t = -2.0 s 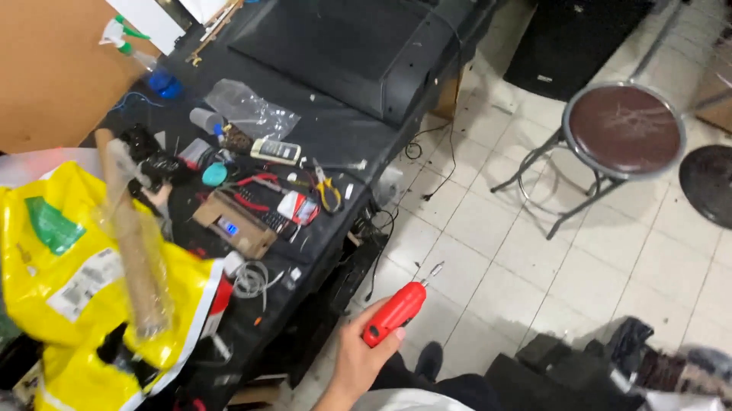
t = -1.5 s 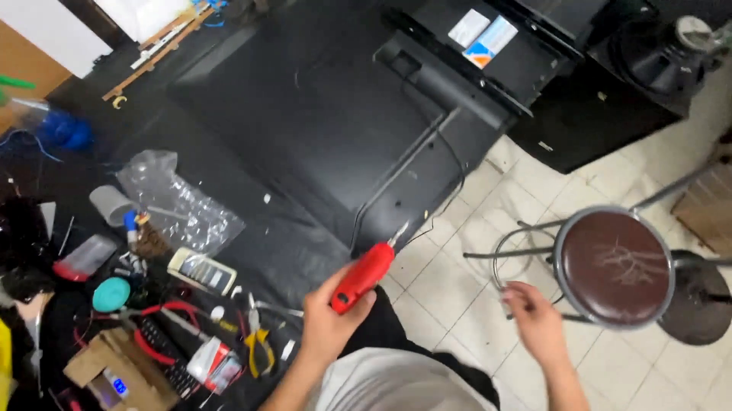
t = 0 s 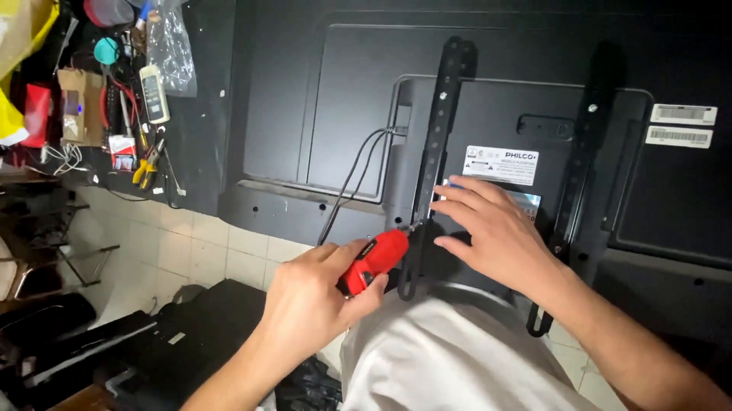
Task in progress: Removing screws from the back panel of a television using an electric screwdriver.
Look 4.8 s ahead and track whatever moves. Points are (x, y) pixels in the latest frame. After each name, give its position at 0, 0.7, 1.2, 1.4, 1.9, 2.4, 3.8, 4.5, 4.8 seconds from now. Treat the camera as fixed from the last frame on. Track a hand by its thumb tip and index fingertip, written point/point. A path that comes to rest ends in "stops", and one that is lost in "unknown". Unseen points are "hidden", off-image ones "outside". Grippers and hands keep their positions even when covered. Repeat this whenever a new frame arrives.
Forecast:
red electric screwdriver: (375, 260) (412, 244) (418, 241) (418, 238) (414, 240) (420, 237) (396, 198) (431, 86) (425, 84)
left hand: (380, 278)/(364, 247) (413, 270)/(395, 238) (408, 266)/(389, 248) (408, 266)/(388, 246) (393, 253)/(382, 256) (398, 252)/(386, 261) (383, 223)/(360, 210) (421, 108)/(397, 90) (419, 107)/(393, 87)
right hand: (438, 242)/(434, 209) (422, 238)/(423, 220) (420, 237)/(422, 219) (420, 233)/(421, 216) (423, 227)/(421, 217) (423, 227)/(421, 218) (435, 198)/(433, 192) (488, 153)/(483, 149) (476, 140)/(475, 130)

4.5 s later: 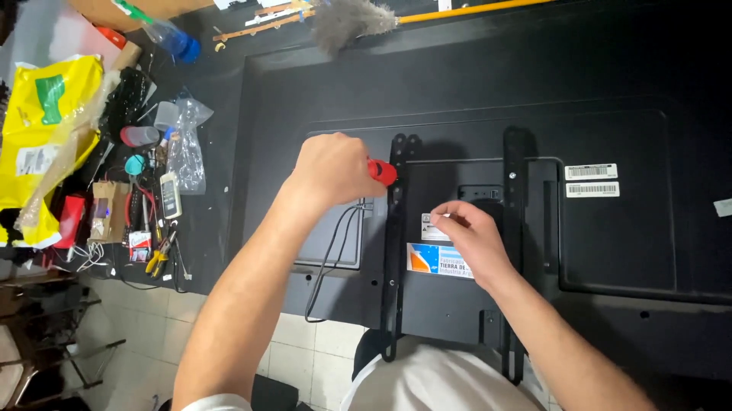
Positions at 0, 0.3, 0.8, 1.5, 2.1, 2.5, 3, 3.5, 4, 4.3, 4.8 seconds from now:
red electric screwdriver: (380, 172) (375, 172) (392, 170) (309, 172) (390, 166) (390, 161) (386, 158) (525, 158) (531, 154) (512, 160) (450, 128)
left hand: (373, 190)/(355, 177) (371, 189)/(351, 176) (389, 183)/(372, 175) (394, 182)/(379, 175) (391, 183)/(376, 170) (386, 180)/(374, 172) (383, 184)/(356, 164) (518, 175)/(497, 151) (518, 167)/(504, 155) (521, 161)/(504, 143) (522, 179)/(518, 154)
right hand: (431, 219)/(431, 215) (420, 210)/(421, 201) (397, 186)/(403, 180) (400, 187)/(401, 182) (393, 187)/(400, 181) (391, 187)/(399, 181) (445, 162)/(445, 157) (519, 188)/(515, 174) (514, 182)/(512, 191) (511, 178)/(513, 191) (515, 175)/(523, 201)

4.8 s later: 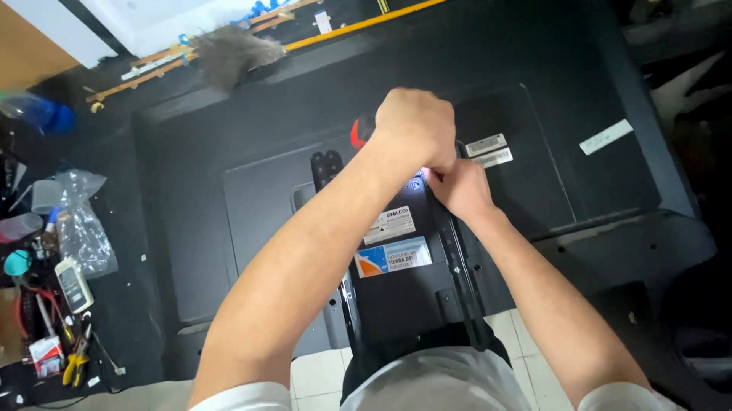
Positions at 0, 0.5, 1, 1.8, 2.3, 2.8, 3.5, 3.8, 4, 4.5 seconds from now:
red electric screwdriver: (363, 132) (358, 149) (438, 160) (432, 164) (442, 173) (474, 276) (474, 275) (478, 278) (475, 271) (409, 311)
left hand: (436, 162)/(427, 142) (442, 155)/(429, 146) (438, 160)/(430, 162) (431, 160)/(427, 161) (442, 194)/(412, 178) (471, 296)/(443, 284) (469, 293)/(446, 285) (472, 295)/(450, 292) (470, 285)/(449, 282) (460, 316)/(476, 321)
right hand: (431, 162)/(444, 182) (426, 165)/(441, 170) (425, 167)/(438, 174) (429, 169)/(439, 174) (442, 159)/(439, 151) (471, 243)/(462, 237) (465, 276)/(455, 267) (462, 282)/(457, 270) (464, 278)/(465, 277) (471, 274)/(477, 289)

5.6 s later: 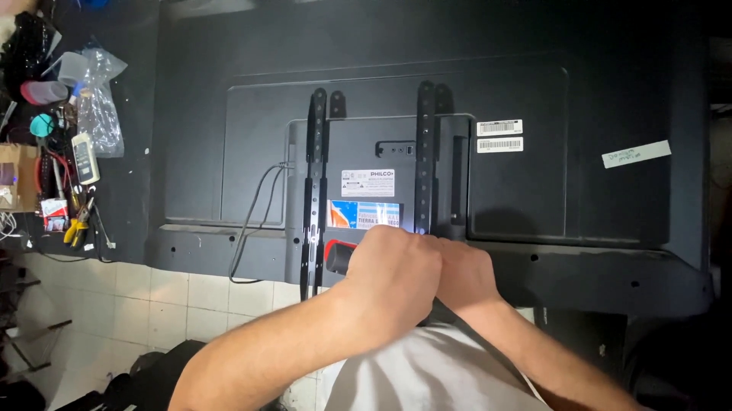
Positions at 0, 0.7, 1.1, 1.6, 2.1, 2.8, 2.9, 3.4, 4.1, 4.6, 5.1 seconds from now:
red electric screwdriver: (340, 256) (337, 255) (338, 256) (373, 261) (190, 204) (211, 190) stops
black metal mounting bracket: (315, 196) (315, 196) (315, 196) (315, 196) (315, 196) (315, 196) (312, 203) (216, 193) (114, 144) (110, 140) (110, 140)
black metal mounting bracket: (424, 196) (424, 196) (424, 196) (424, 196) (424, 196) (416, 207) (415, 207) (353, 183) (133, 140) (145, 137) (125, 136)
left hand: (404, 279)/(402, 294) (406, 279)/(403, 294) (405, 280)/(405, 292) (390, 286)/(395, 294) (208, 214)/(185, 207) (266, 206)/(250, 188) (318, 224)/(288, 191) (212, 223)/(192, 199) (122, 155)/(112, 145) (117, 228)/(123, 221) (103, 222)/(112, 214)
right hand: (435, 264)/(438, 270) (437, 262)/(439, 270) (437, 262)/(440, 270) (431, 260)/(428, 256) (425, 253)/(418, 245) (401, 229)/(432, 243) (405, 226)/(431, 250) (346, 206)/(367, 214) (123, 155)/(147, 156) (138, 142)/(138, 145) (108, 121)/(110, 131)

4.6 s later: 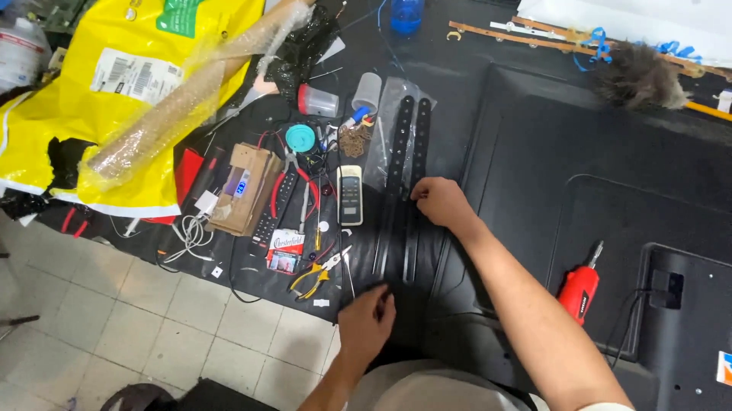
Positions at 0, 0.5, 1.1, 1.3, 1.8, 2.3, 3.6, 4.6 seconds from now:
red electric screwdriver: (579, 292) (579, 292) (575, 305) (567, 297) (586, 309) outside (556, 267) (558, 265)
black power cord: (624, 325) (624, 325) (624, 325) (624, 325) (624, 325) (624, 325) (601, 322) (598, 323)
left hand: (391, 297)/(386, 285) (393, 291)/(388, 278) (560, 337)/(552, 294) (583, 329)/(578, 272) (601, 336)/(580, 290) outside/(657, 410) (560, 295)/(575, 266) (566, 296)/(575, 265)
right hand: (424, 198)/(414, 198) (425, 172)/(428, 185) (550, 389)/(553, 381) outside outside outside (636, 297)/(644, 291) (630, 295)/(636, 291)

